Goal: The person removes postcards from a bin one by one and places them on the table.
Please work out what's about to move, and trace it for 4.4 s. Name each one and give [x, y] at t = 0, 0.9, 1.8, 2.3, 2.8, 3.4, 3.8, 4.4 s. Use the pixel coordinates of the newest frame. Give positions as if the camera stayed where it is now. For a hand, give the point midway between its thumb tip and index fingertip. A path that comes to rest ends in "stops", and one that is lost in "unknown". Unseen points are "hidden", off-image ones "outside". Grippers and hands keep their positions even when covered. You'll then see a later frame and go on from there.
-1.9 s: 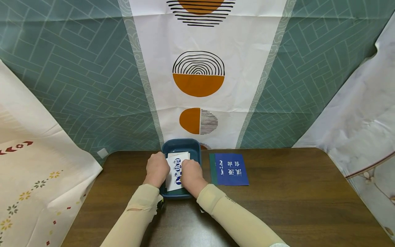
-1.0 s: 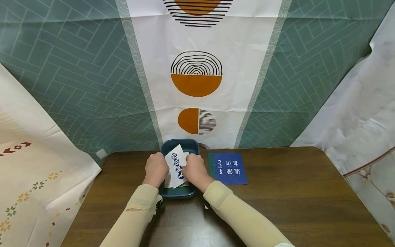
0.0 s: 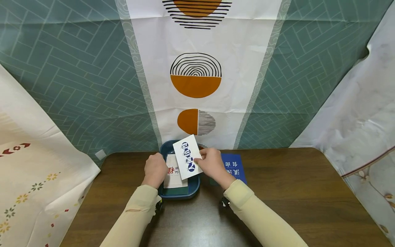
white postcard with blue characters: [188, 157] [221, 150] [237, 161] [236, 164] [234, 166] stops
right hand: [194, 157] [227, 152] [244, 164] [243, 168] [241, 171] stops

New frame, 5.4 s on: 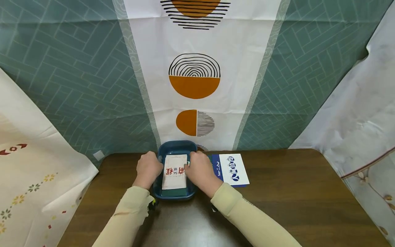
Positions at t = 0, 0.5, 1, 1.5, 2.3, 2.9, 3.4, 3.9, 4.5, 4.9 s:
cream postcard with large red characters: [175, 172] [175, 172] [175, 172] [175, 172] [177, 171] [179, 171] [176, 168] [176, 165] [189, 153] [208, 148]
right hand: [186, 161] [176, 174] [174, 178] [173, 178] [175, 178] [178, 176] [181, 171] [181, 168] [195, 158] [213, 154]

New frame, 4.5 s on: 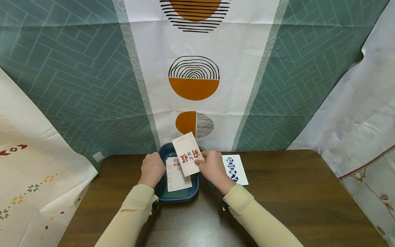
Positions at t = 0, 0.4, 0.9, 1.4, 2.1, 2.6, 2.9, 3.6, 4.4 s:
cream postcard with large red characters: [189, 154] [207, 149] [229, 147] [242, 158] [239, 166] [238, 168] stops
right hand: [195, 159] [212, 155] [235, 155] [248, 166] [244, 174] [243, 176] [243, 176] [245, 177] [233, 161]

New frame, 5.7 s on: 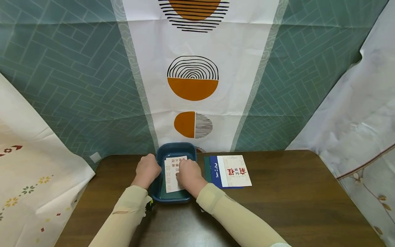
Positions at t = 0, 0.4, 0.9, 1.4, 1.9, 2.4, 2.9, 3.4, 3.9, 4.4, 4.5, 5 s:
cream postcard with three rows of red text: [177, 174] [177, 174] [176, 172] [174, 169] [170, 163] [183, 156] [207, 148] [231, 144] [244, 149] [245, 163] [244, 166] [245, 170]
right hand: [177, 172] [174, 178] [175, 179] [176, 172] [176, 163] [186, 155] [212, 151] [237, 147] [250, 153] [251, 166] [251, 168] [249, 174]

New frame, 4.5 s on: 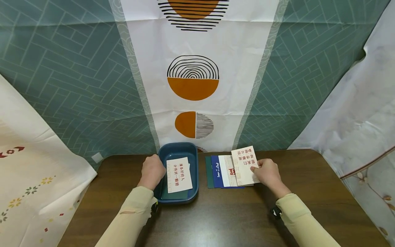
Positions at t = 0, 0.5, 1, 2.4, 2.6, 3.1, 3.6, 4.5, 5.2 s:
cream postcard with two columns of red text: [179, 175] [179, 175] [179, 175] [179, 175] [179, 175] [179, 175] [179, 175] [171, 172] [175, 174]
right hand: [252, 168] [250, 174] [249, 174] [239, 160] [232, 156] [208, 151] [186, 160] [175, 176] [174, 182]

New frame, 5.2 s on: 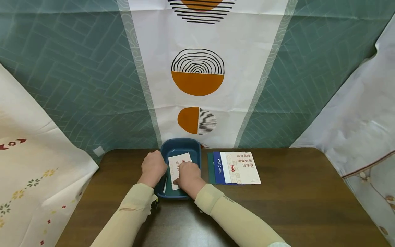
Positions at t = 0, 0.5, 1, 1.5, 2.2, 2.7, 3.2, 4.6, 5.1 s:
cream postcard with two columns of red text: [180, 171] [178, 169] [180, 162] [190, 152] [227, 144] [245, 145] [258, 152] [254, 165] [254, 166]
right hand: [176, 178] [180, 171] [183, 164] [195, 154] [233, 147] [250, 149] [263, 155] [259, 170] [257, 171]

